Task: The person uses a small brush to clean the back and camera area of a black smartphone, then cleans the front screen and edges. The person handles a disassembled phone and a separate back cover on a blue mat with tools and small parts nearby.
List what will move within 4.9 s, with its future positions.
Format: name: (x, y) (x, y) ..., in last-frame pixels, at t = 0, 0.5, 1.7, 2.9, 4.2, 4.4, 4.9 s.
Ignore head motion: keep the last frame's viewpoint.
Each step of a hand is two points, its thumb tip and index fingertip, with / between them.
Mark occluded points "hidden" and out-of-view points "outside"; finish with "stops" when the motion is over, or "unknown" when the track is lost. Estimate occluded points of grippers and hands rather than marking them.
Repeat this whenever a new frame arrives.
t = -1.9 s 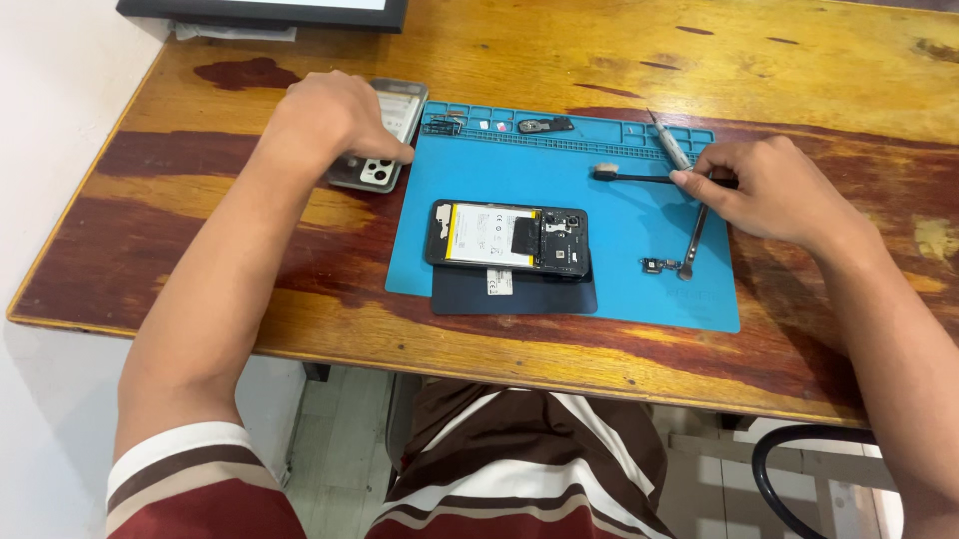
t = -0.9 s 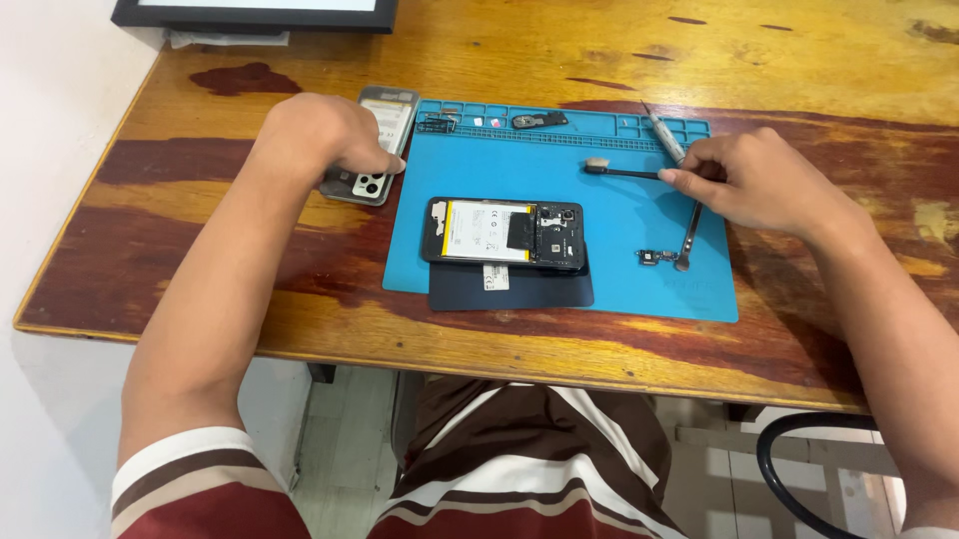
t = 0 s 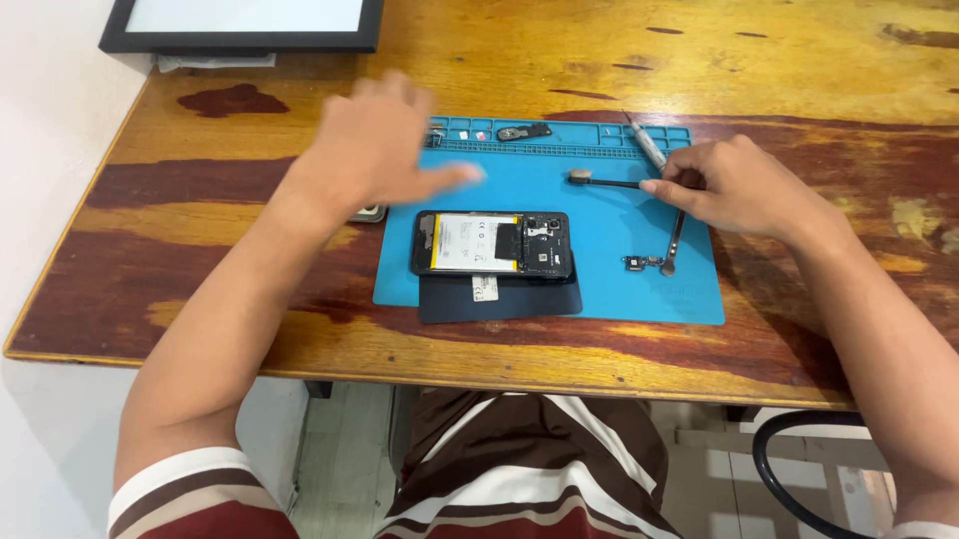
black smartphone with open back: (491, 244) (496, 241) (482, 164) (506, 170) (512, 179) stops
small black brush: (637, 184) (636, 187) (603, 218) (570, 201) (565, 241) (596, 191) (569, 247)
left hand: (471, 180)/(411, 108) (505, 280)/(499, 205) (447, 92)/(552, 146) (463, 89)/(569, 173) (486, 98)/(579, 174) (483, 107)/(578, 178) (488, 109)/(577, 180)
right hand: (647, 192)/(674, 194) (648, 201)/(660, 188) (625, 235)/(624, 206) (592, 213)/(594, 204) (583, 252)/(609, 232) (618, 201)/(641, 187) (582, 260)/(605, 239)

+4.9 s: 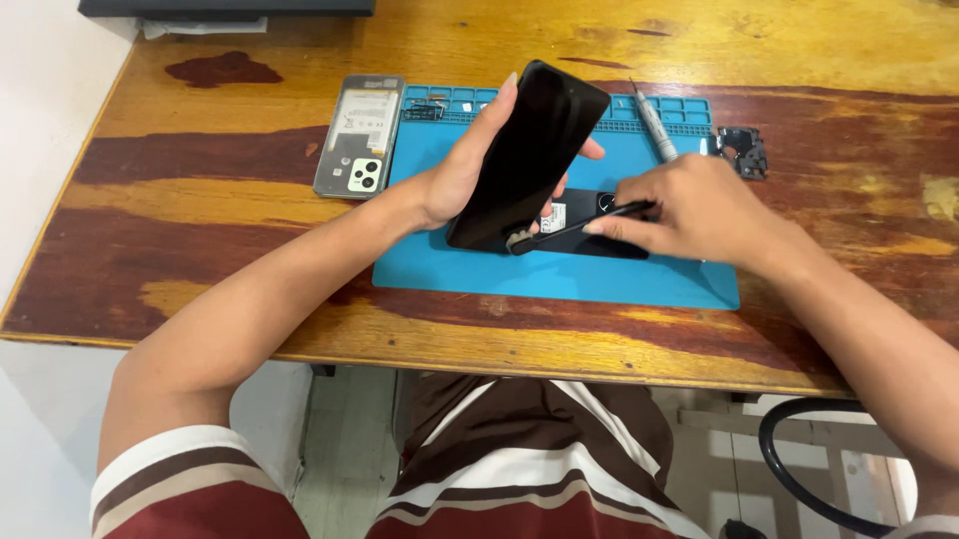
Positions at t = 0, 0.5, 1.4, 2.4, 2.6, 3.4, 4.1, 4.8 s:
small black brush: (583, 225) (612, 184) (701, 117) (647, 165) (600, 206) (678, 137) (675, 126) (630, 161)
left hand: (503, 70)/(596, 152) (507, 73)/(594, 150) (519, 98)/(606, 143) (523, 101)/(600, 140) (523, 101)/(602, 156) (522, 108)/(602, 133) (513, 79)/(587, 134) (514, 81)/(572, 165)
right hand: (597, 238)/(621, 216) (627, 201)/(659, 205) (718, 120)/(746, 129) (674, 123)/(699, 154) (620, 166)/(654, 184) (733, 76)/(741, 150) (723, 77)/(725, 140) (664, 109)/(694, 147)

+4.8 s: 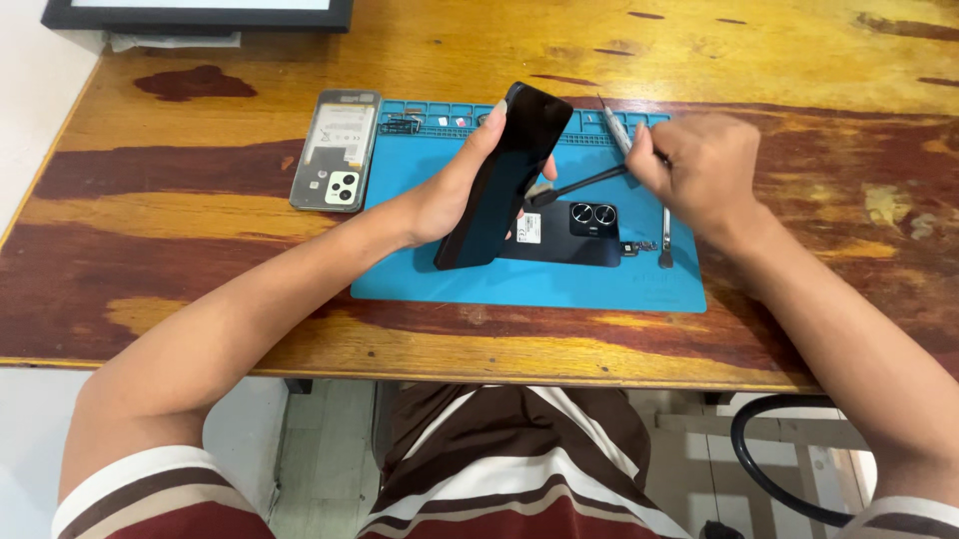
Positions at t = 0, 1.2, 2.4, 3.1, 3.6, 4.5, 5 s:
black smartphone with open back: (502, 177) (500, 172) (502, 169) (493, 163) stops
small black brush: (604, 175) (584, 196) (551, 239) (540, 247) (550, 237) (550, 222) (578, 178)
left hand: (492, 99)/(549, 179) (490, 95)/(553, 164) (489, 91)/(551, 174) (478, 78)/(544, 167) (476, 80)/(544, 169) (464, 79)/(540, 155) (459, 75)/(542, 159)
right hand: (635, 126)/(663, 162) (603, 151)/(632, 183) (564, 251)/(591, 229) (552, 259)/(587, 235) (561, 248)/(595, 227) (558, 235)/(602, 233) (583, 194)/(621, 195)

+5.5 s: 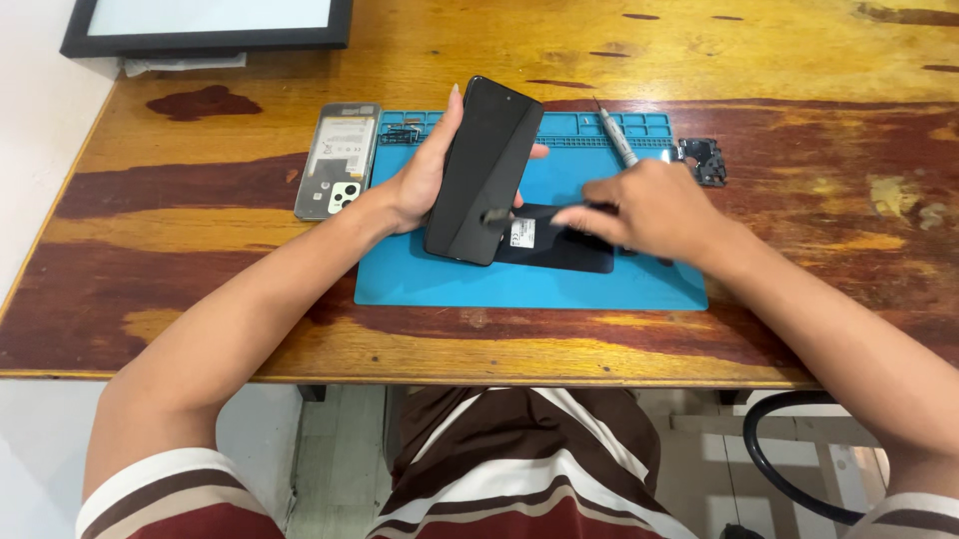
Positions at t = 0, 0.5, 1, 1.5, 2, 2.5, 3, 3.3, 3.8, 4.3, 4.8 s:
black smartphone with open back: (484, 171) (484, 182) (486, 192) (487, 195) (487, 193) (486, 191) (492, 183) (490, 190) stops
small black brush: (554, 214) (550, 227) (581, 184) (604, 156) (608, 140) (566, 182) (533, 247) (579, 159) (560, 184) (526, 246) (540, 216)
left hand: (453, 83)/(539, 133) (463, 94)/(547, 133) (480, 107)/(548, 158) (486, 108)/(538, 174) (486, 108)/(554, 154) (481, 109)/(550, 153) (450, 90)/(547, 136) (449, 94)/(546, 141) (449, 95)/(548, 168) (455, 96)/(551, 171) (455, 99)/(545, 153)
right hand: (562, 228)/(593, 211) (563, 209)/(595, 224) (600, 155)/(621, 187) (624, 120)/(645, 159) (628, 109)/(661, 159) (582, 149)/(616, 184) (543, 214)/(583, 232) (593, 129)/(625, 172) (575, 149)/(608, 184) (543, 214)/(579, 234) (551, 191)/(581, 217)

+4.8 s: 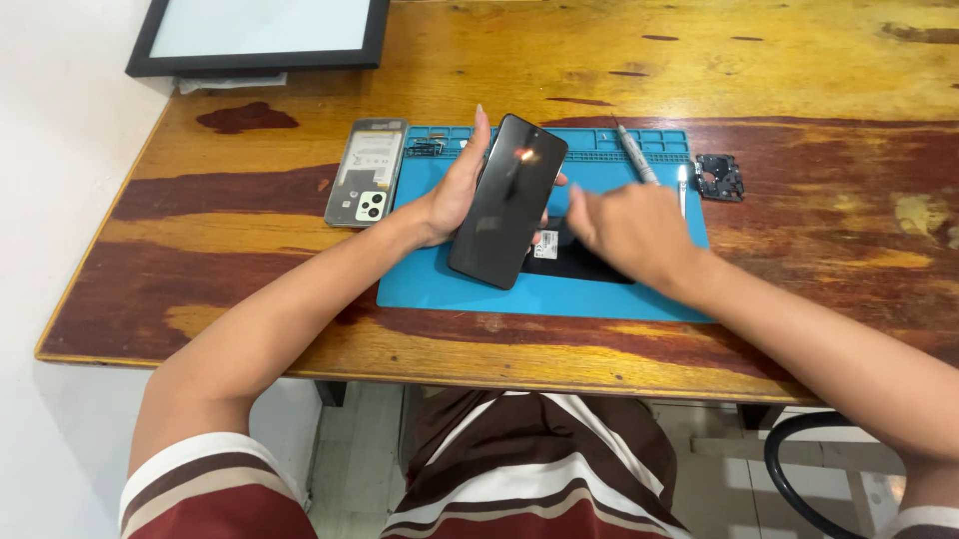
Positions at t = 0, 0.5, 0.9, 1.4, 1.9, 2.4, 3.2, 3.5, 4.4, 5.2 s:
small black brush: (557, 222) (572, 184) (558, 205) (531, 241) (531, 253) (532, 231) (533, 238) (574, 169) (542, 224) (583, 149)
left hand: (476, 109)/(563, 161) (477, 107)/(566, 171) (478, 112)/(563, 165) (473, 108)/(564, 173) (461, 97)/(553, 183) (456, 101)/(550, 194) (458, 103)/(553, 198) (463, 105)/(550, 203) (463, 108)/(552, 201) (462, 108)/(550, 209)
right hand: (569, 197)/(598, 223) (587, 167)/(611, 185) (561, 209)/(602, 202) (547, 250)/(562, 227) (545, 262)/(568, 250) (540, 250)/(571, 239) (543, 252)/(571, 235) (570, 188)/(609, 193) (552, 237)/(579, 223) (582, 158)/(622, 175)

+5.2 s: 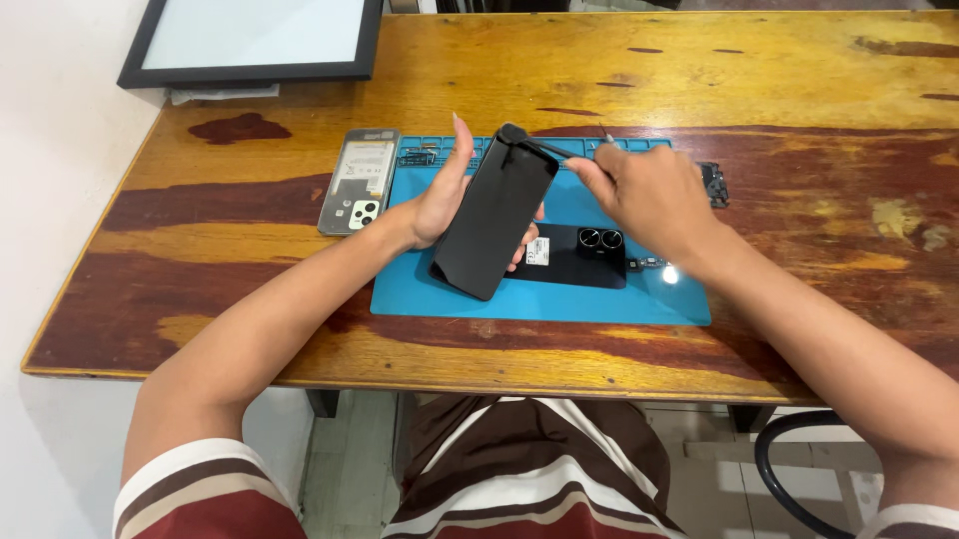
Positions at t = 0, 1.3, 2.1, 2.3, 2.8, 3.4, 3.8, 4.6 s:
small black brush: (571, 159) (585, 161) (562, 225) (542, 247) (537, 232) (556, 209) (549, 201) (518, 253)
right hand: (569, 167)/(609, 183) (580, 175)/(620, 185) (567, 237)/(585, 224) (550, 258)/(571, 240) (547, 247)/(571, 236) (555, 226)/(583, 216) (547, 221)/(590, 211) (525, 267)/(555, 246)

